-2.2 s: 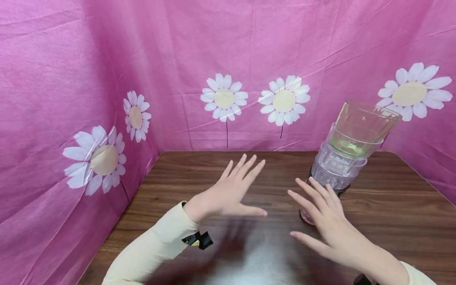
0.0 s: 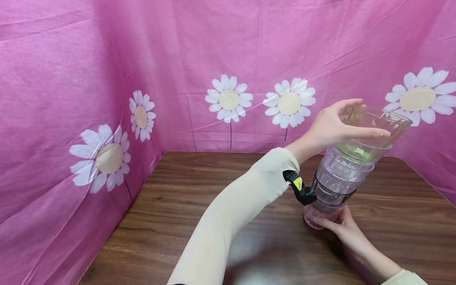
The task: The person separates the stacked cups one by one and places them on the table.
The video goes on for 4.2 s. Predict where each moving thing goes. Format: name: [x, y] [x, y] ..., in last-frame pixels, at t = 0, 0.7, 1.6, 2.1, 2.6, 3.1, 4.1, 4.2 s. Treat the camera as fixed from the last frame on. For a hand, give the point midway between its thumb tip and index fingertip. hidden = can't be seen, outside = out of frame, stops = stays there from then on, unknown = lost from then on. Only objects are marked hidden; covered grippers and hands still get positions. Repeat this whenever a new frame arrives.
green translucent cup: [370, 135] [375, 120] [325, 88] [282, 108] [256, 126] [238, 141] [210, 158] [207, 161]
left hand: [381, 114] [385, 102] [325, 72] [283, 95] [258, 116] [239, 134] [209, 154] [206, 156]

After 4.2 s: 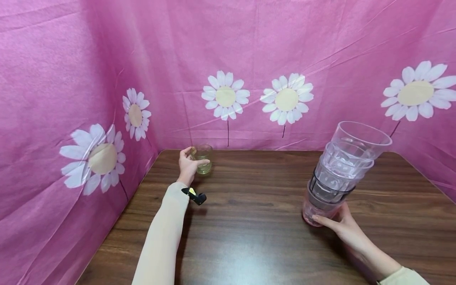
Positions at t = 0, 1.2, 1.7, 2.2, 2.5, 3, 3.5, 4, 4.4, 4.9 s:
left hand: [203, 154] [198, 158] [190, 145] [198, 130] [216, 124] [255, 120] [298, 122] [343, 130] [358, 138] [360, 140]

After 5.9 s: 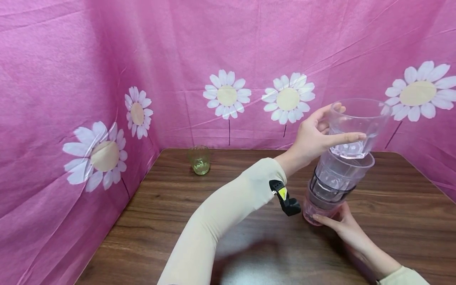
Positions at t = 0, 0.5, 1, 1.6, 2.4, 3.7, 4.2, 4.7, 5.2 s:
clear plastic cup: [357, 128] [332, 112] [291, 119] [265, 135] [245, 150] [231, 159] stops
left hand: [357, 118] [333, 106] [292, 111] [267, 127] [247, 144] [233, 158] [233, 158] [233, 146] [240, 135]

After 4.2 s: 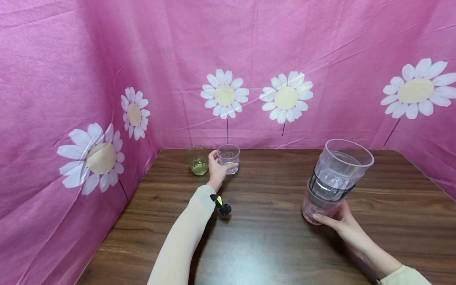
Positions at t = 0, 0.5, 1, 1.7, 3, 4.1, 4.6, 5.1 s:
clear plastic cup: [346, 163] [346, 163] [346, 163] [346, 163] [346, 162] [346, 162] [346, 150] [332, 129]
left hand: [232, 158] [231, 146] [238, 135] [281, 139] [346, 153] [350, 154] [347, 141] [330, 117]

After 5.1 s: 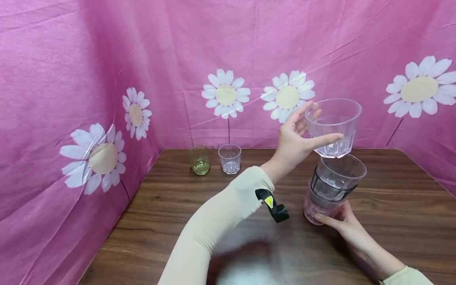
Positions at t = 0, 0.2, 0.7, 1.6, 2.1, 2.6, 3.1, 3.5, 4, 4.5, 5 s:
clear plastic cup: [333, 128] [322, 125] [294, 133] [274, 154] [268, 160] [266, 164] [264, 161] stops
left hand: [332, 116] [321, 114] [294, 122] [277, 146] [272, 154] [270, 158] [268, 157] [267, 156] [264, 147] [272, 136] [302, 143]

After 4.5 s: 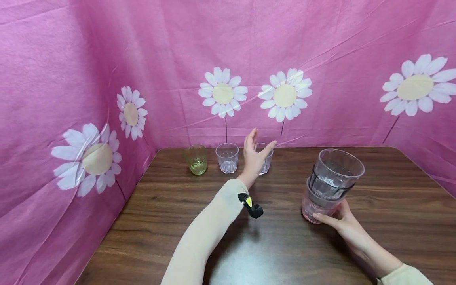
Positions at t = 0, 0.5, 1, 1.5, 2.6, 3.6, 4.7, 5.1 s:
clear plastic cup: [338, 172] [338, 172] [338, 172] [338, 172] [339, 172] [337, 166] [333, 152] [321, 154]
left hand: [270, 135] [300, 142] [326, 159] [337, 166] [339, 167] [337, 164] [330, 148] [320, 150]

